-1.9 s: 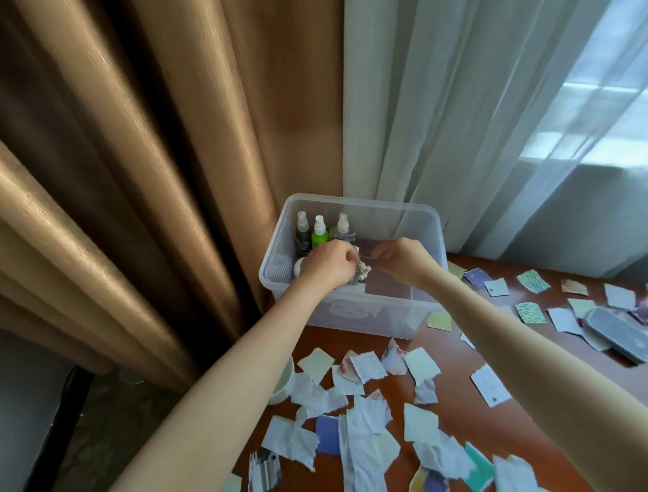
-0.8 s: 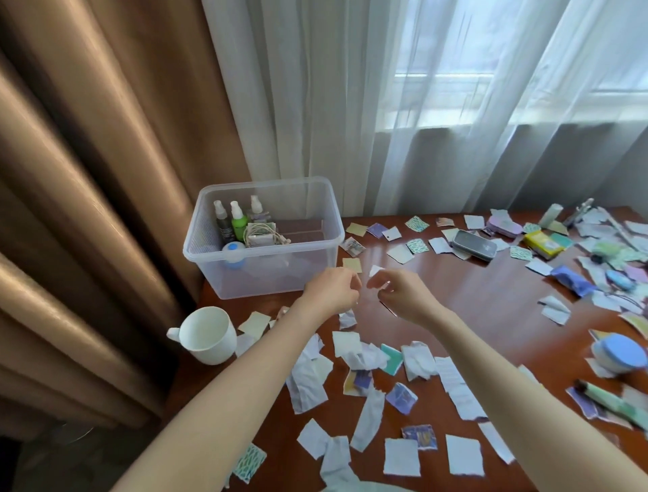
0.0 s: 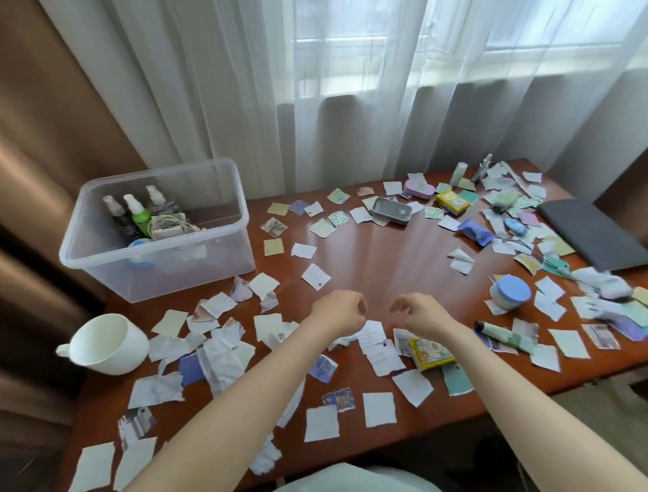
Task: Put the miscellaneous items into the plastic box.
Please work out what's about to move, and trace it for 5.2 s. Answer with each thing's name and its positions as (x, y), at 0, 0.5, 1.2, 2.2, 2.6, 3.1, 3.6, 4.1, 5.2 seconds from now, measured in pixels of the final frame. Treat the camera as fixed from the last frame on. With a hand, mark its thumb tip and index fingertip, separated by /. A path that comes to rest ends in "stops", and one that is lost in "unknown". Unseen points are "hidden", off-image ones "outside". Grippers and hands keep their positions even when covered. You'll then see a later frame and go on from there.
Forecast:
small yellow box: (430, 352) (430, 352) (447, 340) (341, 270) (270, 232) (150, 203) (134, 228) (145, 259) (142, 281)
green tube with black cap: (505, 336) (499, 333) (490, 329) (378, 274) (313, 253) (227, 212) (188, 218) (185, 245) (163, 257)
left hand: (358, 313)/(366, 310) (430, 335)/(427, 320) (447, 358)/(433, 321) (353, 282)/(324, 260) (284, 243)/(254, 223) (169, 219)/(145, 189) (143, 245)/(141, 214) (131, 258)/(150, 249) (121, 264)/(134, 267)
right hand: (412, 317)/(389, 309) (472, 328)/(454, 312) (492, 331)/(491, 320) (362, 269)/(364, 263) (305, 246)/(300, 243) (230, 214)/(222, 206) (193, 216)/(184, 215) (188, 244)/(188, 248) (179, 253)/(184, 254)

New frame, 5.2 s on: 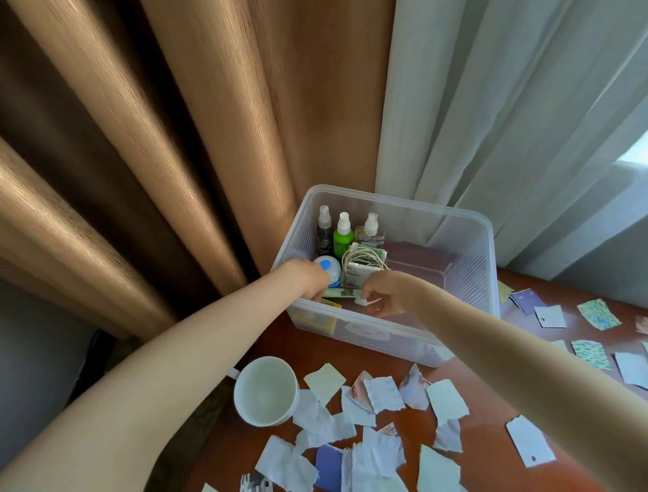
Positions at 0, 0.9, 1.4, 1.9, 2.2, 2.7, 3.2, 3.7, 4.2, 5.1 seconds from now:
left hand: (307, 291)/(314, 292) (326, 273)/(341, 276) (374, 278)/(388, 264) (499, 331)/(509, 306) (597, 372)/(606, 341) outside outside outside outside outside
right hand: (363, 299)/(362, 294) (376, 297)/(370, 292) (433, 286)/(415, 270) (581, 350)/(549, 317) outside outside outside outside outside outside

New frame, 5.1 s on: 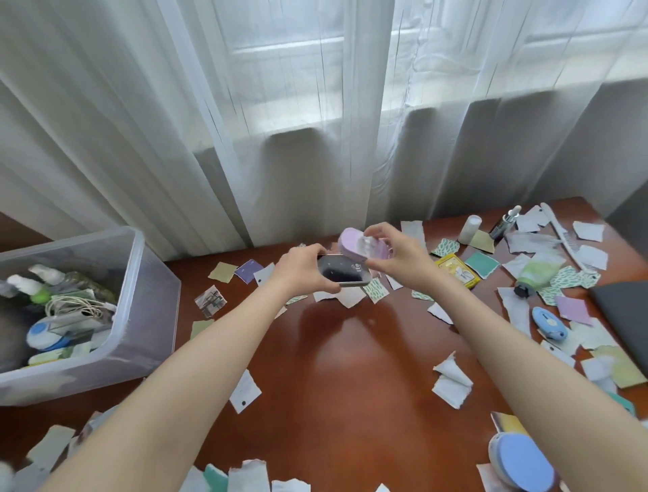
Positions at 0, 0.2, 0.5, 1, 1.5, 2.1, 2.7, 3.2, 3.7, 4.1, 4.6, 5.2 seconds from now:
gray rectangular tin: (342, 270) (328, 270) (312, 283) (269, 302) (168, 330) outside (41, 343) (90, 356) (83, 373) stops
pink tin: (362, 246) (345, 252) (316, 268) (263, 284) (166, 307) outside (43, 328) (91, 350) (85, 372) (73, 373) stops
left hand: (341, 287)/(329, 255) (331, 287)/(316, 255) (314, 299)/(305, 262) (265, 325)/(256, 279) (152, 320)/(166, 299) outside (19, 336)/(34, 330) (52, 354)/(81, 343) (51, 353)/(87, 343) (40, 347)/(77, 339) (18, 325)/(62, 323) (24, 313)/(68, 289)
right hand: (365, 262)/(363, 236) (351, 268)/(343, 249) (329, 275)/(315, 260) (267, 285)/(272, 269) (169, 312)/(183, 300) (3, 317)/(41, 305) (61, 326)/(69, 322) (104, 342)/(116, 342) (97, 351)/(117, 346) (82, 349)/(99, 352) (84, 318)/(99, 320) (87, 299)/(94, 278)

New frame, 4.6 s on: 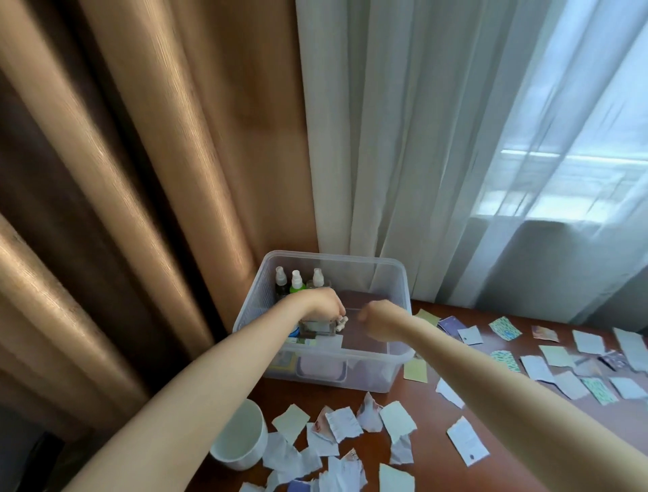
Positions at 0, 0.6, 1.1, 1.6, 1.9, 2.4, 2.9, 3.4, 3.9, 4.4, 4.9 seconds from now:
left hand: (326, 311)/(339, 320) (389, 307)/(401, 298) (494, 358)/(493, 327) (577, 417)/(573, 381) (629, 436)/(613, 403) outside outside outside outside outside outside
right hand: (368, 323)/(366, 327) (436, 313)/(423, 296) (520, 364)/(518, 337) (624, 437)/(612, 398) outside outside outside outside outside outside outside

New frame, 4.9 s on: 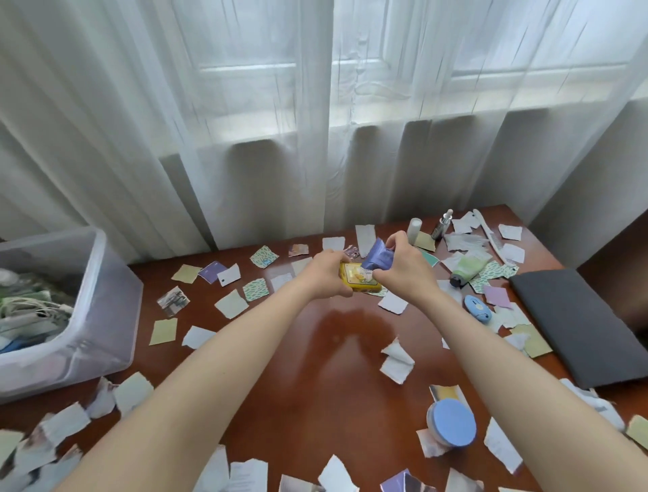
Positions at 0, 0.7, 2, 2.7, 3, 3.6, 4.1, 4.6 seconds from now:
small yellow box: (359, 276) (238, 278) outside outside outside outside stops
blue-purple packet: (378, 257) (264, 264) outside outside outside outside outside outside
left hand: (350, 292)/(350, 262) (227, 301)/(229, 259) outside outside outside outside outside outside
right hand: (375, 272)/(389, 251) (269, 280)/(278, 247) outside outside/(1, 321) outside outside outside (10, 300)/(33, 277)

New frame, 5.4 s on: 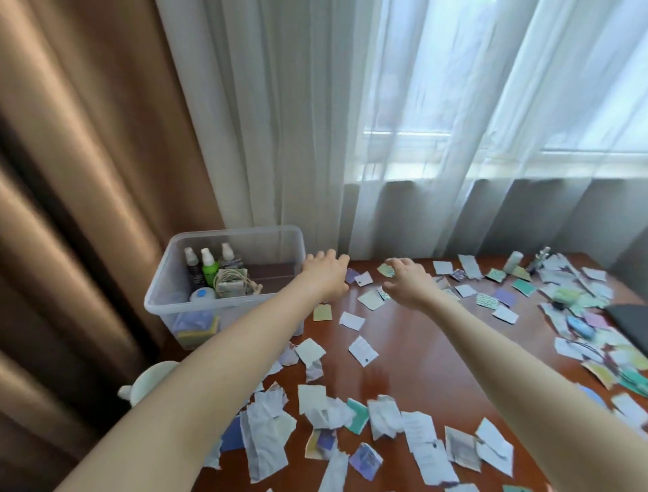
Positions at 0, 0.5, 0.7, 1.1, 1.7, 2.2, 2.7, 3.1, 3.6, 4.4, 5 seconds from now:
white jar with blue lid: (592, 397) (592, 397) (592, 397) (592, 397) (592, 397) (592, 397) (593, 399) (575, 364) (496, 322) (332, 266) (204, 259)
white plug adapter: hidden outside outside outside outside outside outside (618, 378) (519, 336) (366, 286) (278, 263)
left hand: (344, 280)/(342, 255) (427, 310)/(428, 282) (466, 325)/(466, 299) (534, 359)/(531, 329) (593, 403)/(596, 377) (595, 420)/(602, 391) (593, 409)/(592, 378) (587, 382)/(571, 346) (510, 343)/(486, 306) (349, 279)/(326, 252) (221, 266)/(199, 249)
right hand: (385, 282)/(387, 260) (464, 330)/(464, 306) (512, 349)/(502, 323) (593, 371)/(576, 352) outside outside outside (616, 382)/(625, 366) (516, 344)/(524, 327) (362, 294)/(366, 274) (275, 270)/(276, 251)

